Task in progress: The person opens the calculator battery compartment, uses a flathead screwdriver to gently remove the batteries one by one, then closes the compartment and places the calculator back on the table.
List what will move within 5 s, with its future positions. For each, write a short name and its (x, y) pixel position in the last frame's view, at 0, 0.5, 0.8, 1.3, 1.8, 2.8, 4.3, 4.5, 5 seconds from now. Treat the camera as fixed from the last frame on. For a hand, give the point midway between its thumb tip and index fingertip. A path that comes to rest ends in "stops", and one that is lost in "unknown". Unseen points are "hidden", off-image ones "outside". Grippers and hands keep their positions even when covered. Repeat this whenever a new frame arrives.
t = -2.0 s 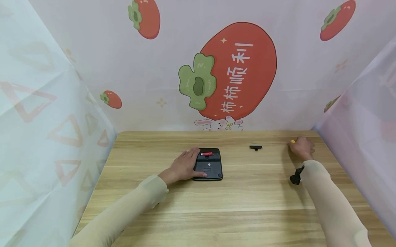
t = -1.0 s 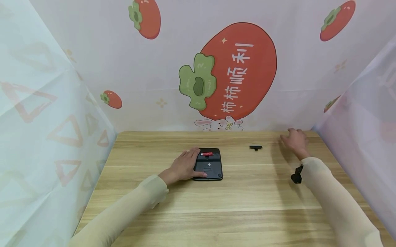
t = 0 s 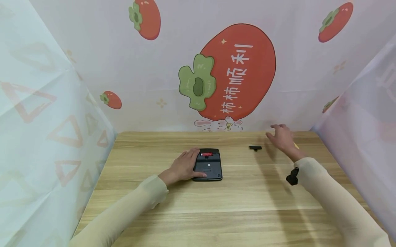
right hand: (267, 130) (257, 130) (252, 131) (244, 132) (237, 136) (222, 147) (206, 155) stops

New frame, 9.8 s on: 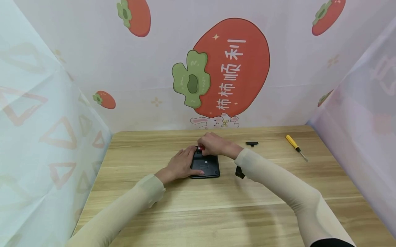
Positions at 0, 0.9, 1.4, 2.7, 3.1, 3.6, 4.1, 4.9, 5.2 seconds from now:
red battery: (202, 148) (210, 146) (216, 146) (237, 146) (245, 145) (252, 145) (257, 145) (262, 147) (263, 147)
right hand: (197, 151) (207, 150) (212, 151) (233, 150) (241, 150) (249, 149) (255, 149) (262, 152) (262, 152)

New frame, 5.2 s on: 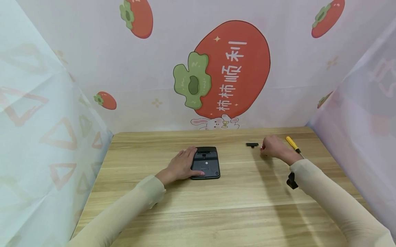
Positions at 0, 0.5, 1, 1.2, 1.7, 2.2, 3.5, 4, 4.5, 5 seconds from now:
right hand: (263, 153) (264, 153) (264, 152) (264, 153) (264, 154) (264, 154) (257, 145) (252, 146) (249, 147) (249, 147)

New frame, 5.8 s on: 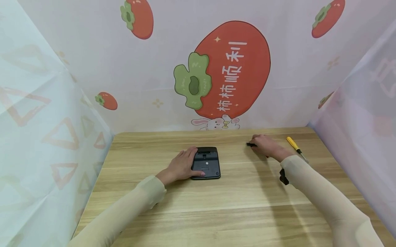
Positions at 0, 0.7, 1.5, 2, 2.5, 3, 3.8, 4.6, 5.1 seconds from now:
black battery cover: (251, 145) (251, 144) (250, 143) (247, 143) (242, 142) (237, 143) (229, 146) (221, 149) (217, 150)
right hand: (248, 147) (250, 147) (250, 147) (246, 146) (240, 146) (235, 147) (226, 149) (219, 152) (215, 152)

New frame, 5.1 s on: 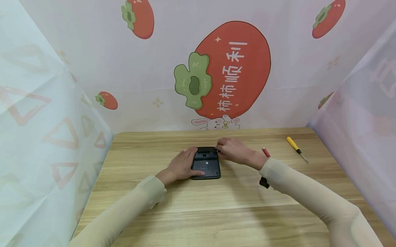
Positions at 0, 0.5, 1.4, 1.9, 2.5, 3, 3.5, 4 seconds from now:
black battery cover: (217, 150) (213, 152) (206, 154) (204, 154) stops
right hand: (215, 152) (210, 154) (203, 157) (200, 157) stops

